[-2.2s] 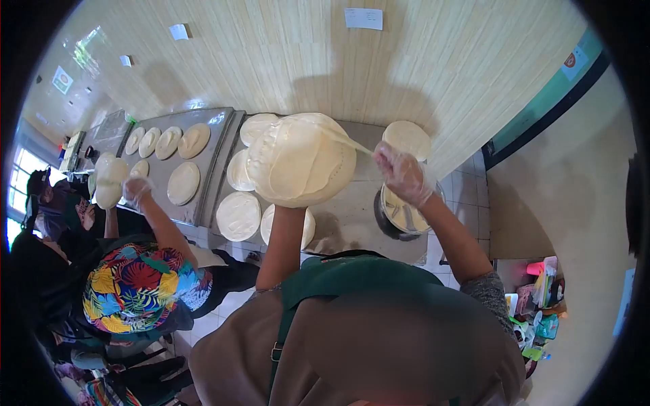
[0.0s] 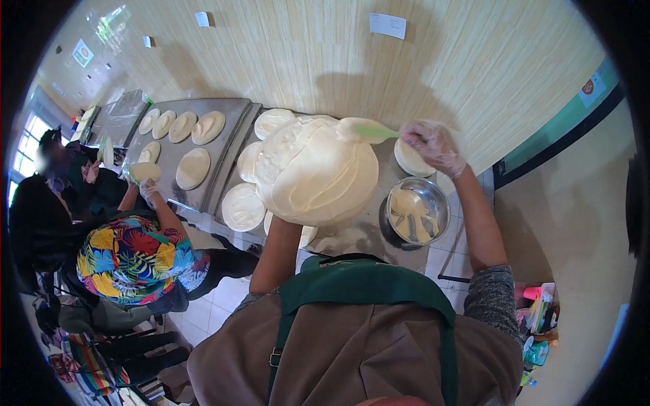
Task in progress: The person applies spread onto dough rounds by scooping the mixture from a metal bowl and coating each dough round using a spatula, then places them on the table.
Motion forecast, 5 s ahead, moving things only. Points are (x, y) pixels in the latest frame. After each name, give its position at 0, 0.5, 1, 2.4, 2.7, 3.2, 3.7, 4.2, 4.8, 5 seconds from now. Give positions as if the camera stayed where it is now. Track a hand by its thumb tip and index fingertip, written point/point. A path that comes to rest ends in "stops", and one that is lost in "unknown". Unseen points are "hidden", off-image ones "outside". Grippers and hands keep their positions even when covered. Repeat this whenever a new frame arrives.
green-handled spatula: (374, 132) (396, 222) (372, 235) (407, 196) (397, 211) (406, 222) (392, 143) (385, 197) (389, 161) (386, 174)
pale dough round: hidden hidden (305, 193) (355, 180) (350, 181) (353, 184) (397, 190) (376, 186) (380, 187) (380, 190)
right hand: (404, 137)/(407, 136) (431, 228)/(435, 225) (411, 244)/(418, 243) (432, 215)/(436, 214) (424, 234)/(427, 235) (435, 227)/(443, 224) (423, 154)/(431, 151) (412, 207)/(415, 207) (411, 176)/(414, 172) (409, 188)/(412, 181)

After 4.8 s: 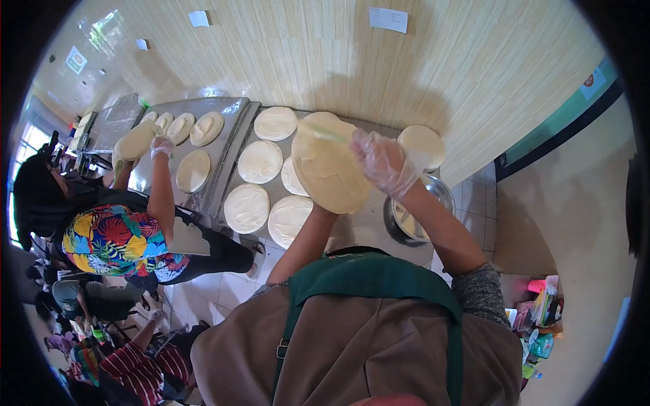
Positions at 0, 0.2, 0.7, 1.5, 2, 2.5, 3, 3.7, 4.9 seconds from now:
green-handled spatula: (328, 135) (318, 147) (342, 148) (327, 167) (321, 161) (352, 157) (321, 136) (333, 172) (379, 86)
pale dough round: (332, 166) (332, 170) (330, 170) (326, 170) (321, 154) (312, 156) (314, 147) (301, 144) hidden
right hand: (355, 149)/(359, 144) (346, 160)/(350, 153) (359, 160)/(367, 161) (348, 182)/(352, 180) (348, 171)/(347, 167) (385, 157)/(388, 152) (346, 144)/(355, 141) (369, 177)/(374, 178) (406, 100)/(409, 99)

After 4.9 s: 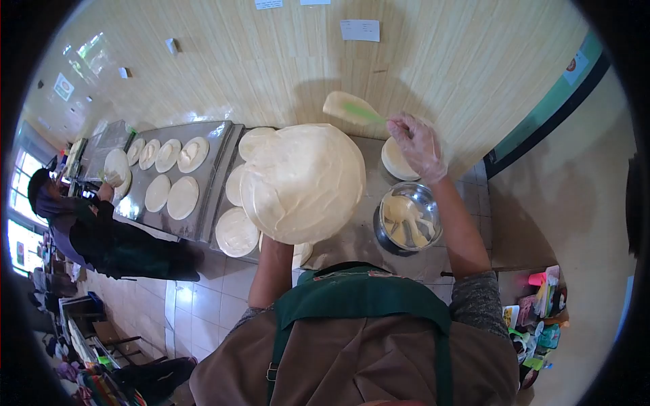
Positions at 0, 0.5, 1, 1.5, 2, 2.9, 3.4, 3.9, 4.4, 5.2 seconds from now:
green-handled spatula: (359, 112) (359, 134) (368, 151) (353, 177) (392, 186) (454, 235) (469, 234) (476, 240) (431, 176) (416, 236)
pale dough round: (397, 160) (397, 160) (397, 160) (397, 160) (397, 160) (397, 160) (397, 160) (412, 157) (414, 164) (336, 230)
right hand: (389, 126)/(392, 123) (381, 147)/(374, 155) (391, 172)/(383, 176) (370, 199)/(360, 202) (390, 216)/(382, 214) (452, 249)/(441, 251) (468, 248)/(457, 251) (474, 256)/(463, 258) (441, 205)/(441, 198) (424, 256)/(422, 249)

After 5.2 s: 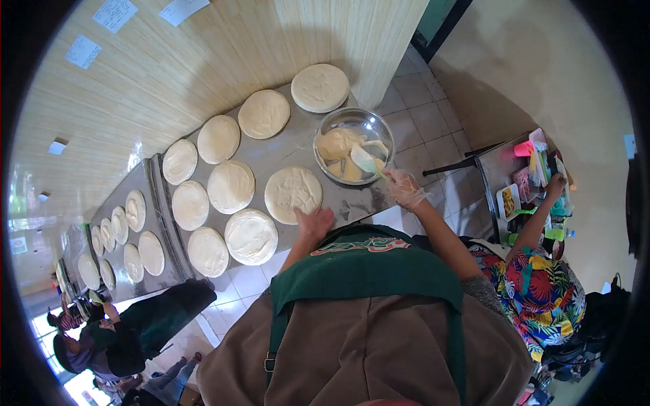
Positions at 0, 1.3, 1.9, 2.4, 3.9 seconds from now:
green-handled spatula: (370, 163) (343, 152) (327, 145) (284, 180) (233, 151)
pale dough round: (294, 195) (292, 196) (277, 168) (269, 151) (232, 183)
left hand: (291, 205)/(319, 204) (298, 211)/(297, 223) (268, 185)/(258, 168) (248, 155)/(268, 128) (212, 185)/(227, 159)
right hand: (388, 180)/(383, 173) (356, 170)/(351, 164) (357, 166)/(347, 159) (336, 196)/(320, 180) (273, 166)/(268, 157)

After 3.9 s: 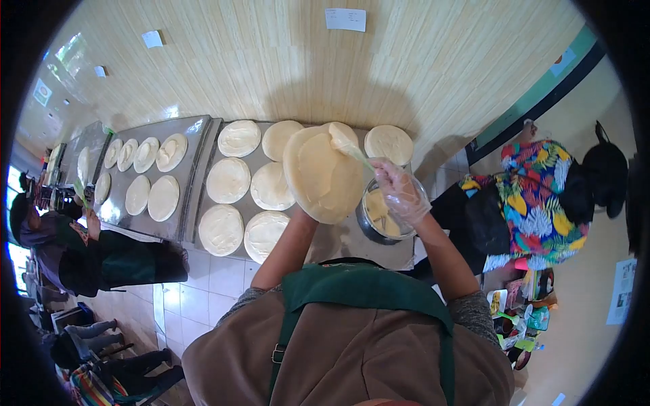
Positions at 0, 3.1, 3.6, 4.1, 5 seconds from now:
green-handled spatula: (351, 149) (368, 168) (337, 152) (336, 166) (334, 155)
pale dough round: (323, 174) hidden hidden (295, 182) (292, 177)
right hand: (377, 175)/(372, 169) (413, 192)/(405, 175) (366, 177)/(365, 170) (360, 193)/(357, 185) (371, 189)/(367, 171)

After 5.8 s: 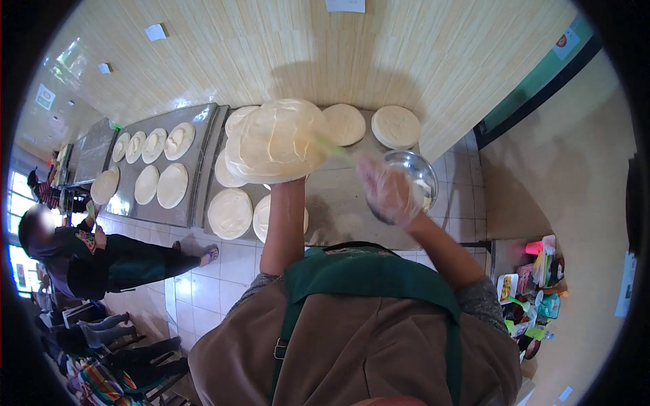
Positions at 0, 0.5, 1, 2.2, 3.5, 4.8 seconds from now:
green-handled spatula: (327, 143) (353, 122) (312, 172) (274, 110) (316, 88) (350, 149)
pale dough round: (289, 149) (286, 149) (270, 143) hidden hidden hidden
right hand: (365, 175)/(360, 163) (393, 138)/(386, 125) (356, 185)/(351, 178) (327, 112)/(314, 102) (352, 98)/(350, 100) (386, 162)/(383, 166)

